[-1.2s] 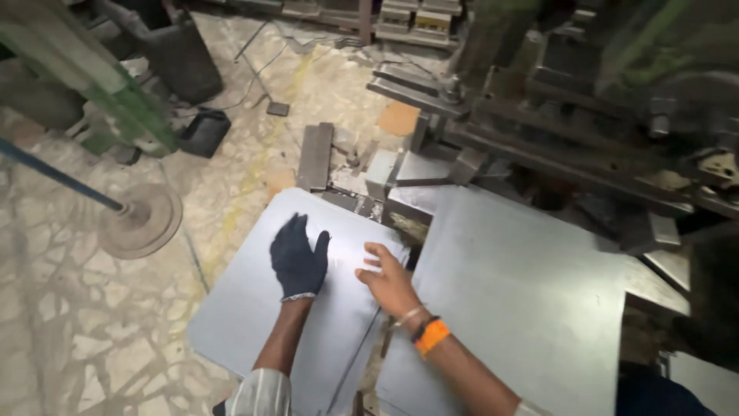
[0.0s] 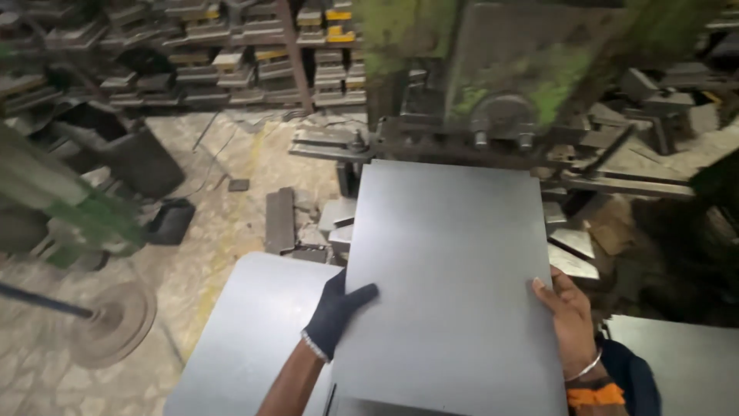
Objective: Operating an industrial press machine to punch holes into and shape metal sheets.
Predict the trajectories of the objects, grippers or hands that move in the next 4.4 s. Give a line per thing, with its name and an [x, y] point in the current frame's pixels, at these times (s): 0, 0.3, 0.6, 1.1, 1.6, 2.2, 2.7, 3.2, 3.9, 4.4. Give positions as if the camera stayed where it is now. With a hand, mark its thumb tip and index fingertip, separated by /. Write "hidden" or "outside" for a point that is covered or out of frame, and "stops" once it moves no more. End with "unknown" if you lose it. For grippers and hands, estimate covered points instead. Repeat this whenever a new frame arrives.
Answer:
grey rectangular metal sheet: [448, 289] [465, 232] [468, 220] [462, 220] [461, 222] [446, 327] [453, 326] stops
grey rectangular metal sheet: [256, 344] [256, 344] [256, 344] [256, 344] [256, 344] [256, 344] [256, 344] [268, 354] [333, 315] [434, 331]
left hand: [372, 293]/[370, 274] [404, 224]/[382, 215] [402, 206]/[389, 200] [402, 205]/[387, 202] [405, 202]/[393, 198] [379, 317]/[371, 285] [297, 282]/[284, 266] [221, 309]/[196, 327] [254, 272]/[262, 262] [370, 297]/[369, 302]
right hand: [539, 286]/[536, 270] [549, 228]/[548, 215] [538, 212]/[541, 206] [532, 206]/[534, 199] [530, 213]/[530, 204] [530, 341]/[541, 311] [346, 310]/[337, 288] [304, 328]/[323, 322] [415, 301]/[436, 270] [509, 333]/[517, 303]

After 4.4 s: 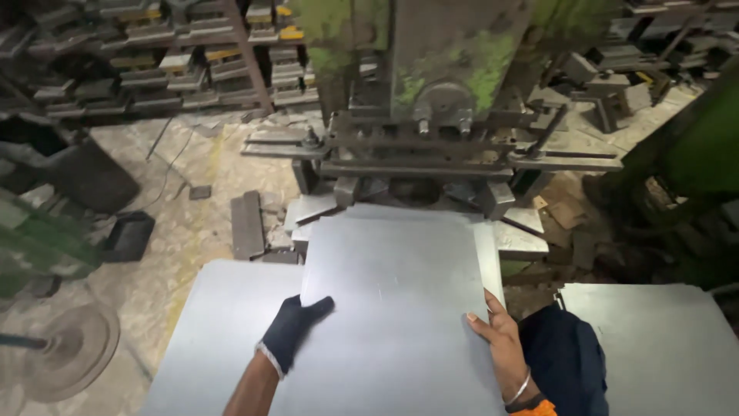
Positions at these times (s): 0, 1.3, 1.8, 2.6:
grey rectangular metal sheet: [395, 329] [423, 214] [417, 216] [417, 252]
left hand: [327, 303]/[328, 309] [368, 202]/[351, 198] [357, 204]/[344, 199] [358, 229]/[344, 218]
right hand: [469, 321]/[476, 289] [481, 189]/[485, 186] [479, 191]/[485, 191] [503, 231]/[499, 207]

